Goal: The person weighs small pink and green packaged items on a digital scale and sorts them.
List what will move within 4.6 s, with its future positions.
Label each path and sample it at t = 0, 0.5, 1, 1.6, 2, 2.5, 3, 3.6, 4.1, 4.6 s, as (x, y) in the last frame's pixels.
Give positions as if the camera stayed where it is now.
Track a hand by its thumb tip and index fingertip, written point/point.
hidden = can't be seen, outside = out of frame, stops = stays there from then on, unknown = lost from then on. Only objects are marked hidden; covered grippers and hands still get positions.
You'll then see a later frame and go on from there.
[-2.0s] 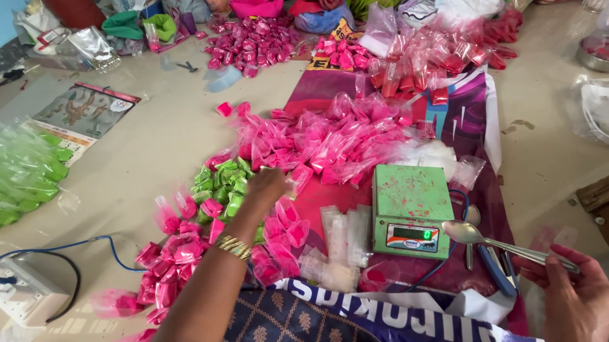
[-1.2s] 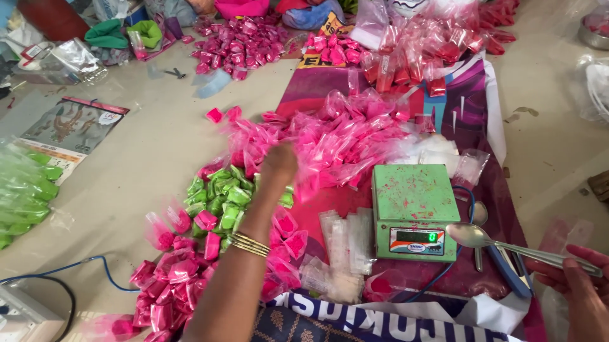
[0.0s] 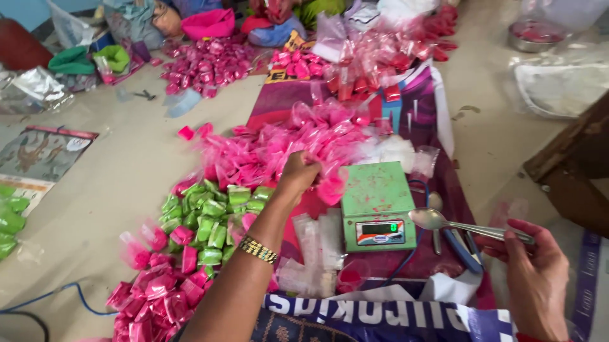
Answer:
metal spoon: (459, 226) (474, 216) (467, 223) (463, 235) (389, 169) (366, 165) (363, 174) (384, 181) (377, 177) (380, 183)
clear packet of pink powder: (330, 188) (363, 179) (365, 178) (365, 178) (365, 178) (365, 178) (358, 185) stops
left hand: (320, 167)/(321, 167) (355, 151)/(352, 149) (301, 245)/(295, 235) (295, 262)/(297, 257) (302, 264)/(302, 259) (331, 229)/(330, 219) (347, 193)/(344, 184) (344, 192)/(346, 185) (353, 197)/(351, 178) (353, 197)/(350, 179)
right hand: (510, 232)/(508, 222) (525, 226)/(523, 215) (516, 232)/(517, 221) (509, 248)/(509, 240) (418, 175)/(420, 160) (372, 172)/(368, 153) (377, 171)/(374, 157) (406, 175)/(404, 170) (394, 174)/(397, 170) (396, 179)/(396, 173)

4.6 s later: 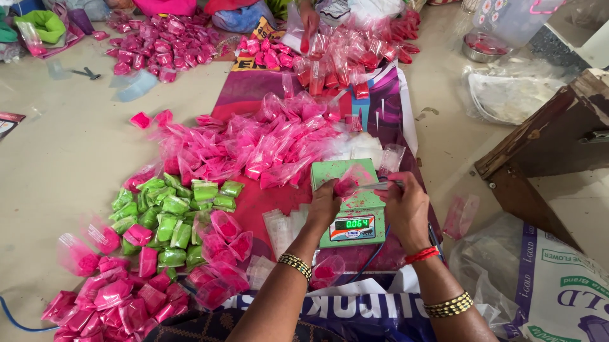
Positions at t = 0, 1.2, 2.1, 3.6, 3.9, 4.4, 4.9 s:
metal spoon: (375, 186) (400, 187) (400, 250) (339, 285) (397, 259) (444, 227) (434, 240)
clear packet of pink powder: (347, 184) (344, 184) (344, 184) (344, 184) (344, 184) (363, 160) (289, 187)
left hand: (339, 197)/(336, 179) (303, 249)/(301, 233) (308, 261)/(307, 248) (316, 269)/(315, 255) (321, 266)/(317, 253) (359, 170)/(355, 161) (280, 170)/(279, 172)
right hand: (391, 183)/(390, 177) (435, 194)/(433, 191) (449, 269)/(445, 262) (359, 306)/(345, 289) (435, 276)/(435, 264) (483, 246)/(484, 244) (469, 259)/(470, 259)

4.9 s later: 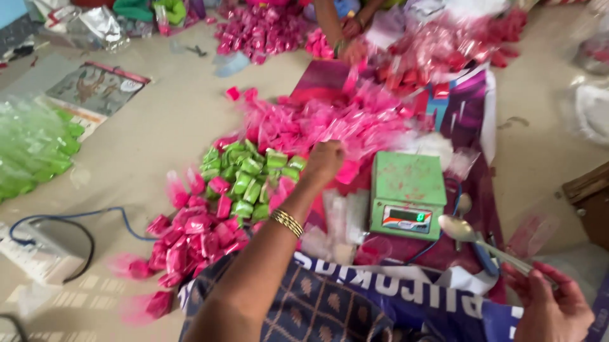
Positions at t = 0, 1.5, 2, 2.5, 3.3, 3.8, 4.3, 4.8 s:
metal spoon: (493, 250) (484, 250) (480, 251) (475, 248) (485, 245) (497, 249) (507, 248) (506, 266)
clear packet of pink powder: hidden hidden hidden hidden (371, 167) (414, 173) (411, 167) (411, 167)
left hand: (342, 152)/(341, 154) (338, 121)/(337, 120) (330, 135)/(328, 135) (339, 157)/(339, 152) (375, 141)/(372, 139) (429, 150)/(428, 150) (376, 194)/(377, 182) (339, 232)/(339, 226)
right hand: (532, 279)/(534, 278) (534, 276)/(531, 273) (533, 276)/(531, 272) (528, 270)/(527, 265) (536, 265)/(533, 257) (548, 270)/(541, 261) (559, 274)/(557, 267) (553, 288)/(554, 279)

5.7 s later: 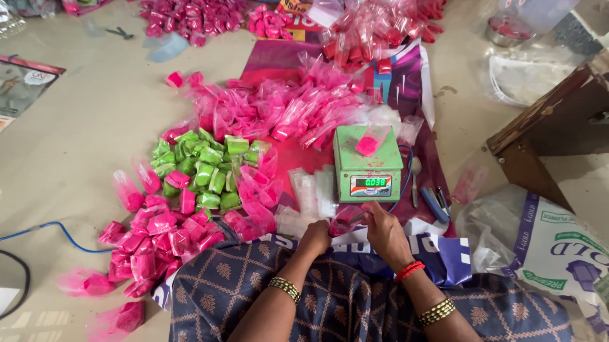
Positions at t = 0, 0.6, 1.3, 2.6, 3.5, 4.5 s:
metal spoon: (360, 221) (365, 222) (378, 218) (356, 225) (378, 220) (396, 211)
left hand: (330, 236)/(328, 228) (326, 235)/(326, 230) (329, 233)/(326, 227) (331, 230)/(329, 222) (332, 231)/(329, 215) (333, 231)/(331, 220)
right hand: (367, 213)/(366, 205) (386, 217)/(386, 218) (406, 219)/(403, 215) (369, 218)/(369, 214) (404, 221)/(402, 218) (437, 220)/(434, 216)

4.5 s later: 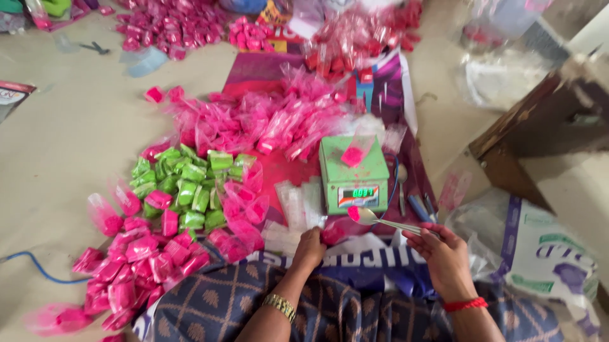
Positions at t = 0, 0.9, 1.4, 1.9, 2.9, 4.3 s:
metal spoon: (385, 222) (389, 135) (408, 160) (363, 228) (359, 234) (379, 144)
right hand: (426, 231)/(423, 226) (411, 138)/(409, 131) (441, 171)/(440, 165) (380, 225)/(379, 218) (384, 228)/(382, 227) (402, 154)/(403, 146)

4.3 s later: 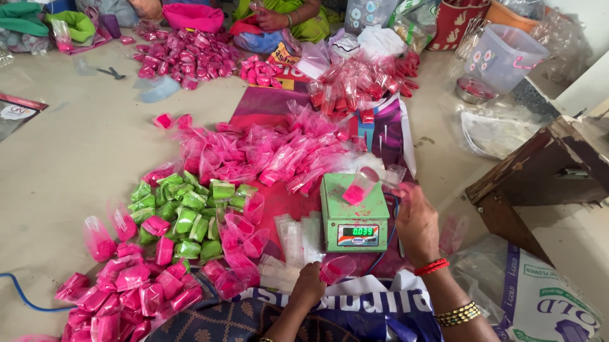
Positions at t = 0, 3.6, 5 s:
metal spoon: (383, 183) (373, 268) (384, 260)
left hand: (325, 283)/(320, 268) (216, 162)/(216, 163) (272, 202)/(270, 204)
right hand: (406, 194)/(407, 187) (462, 240)/(457, 235) (418, 261)/(416, 254)

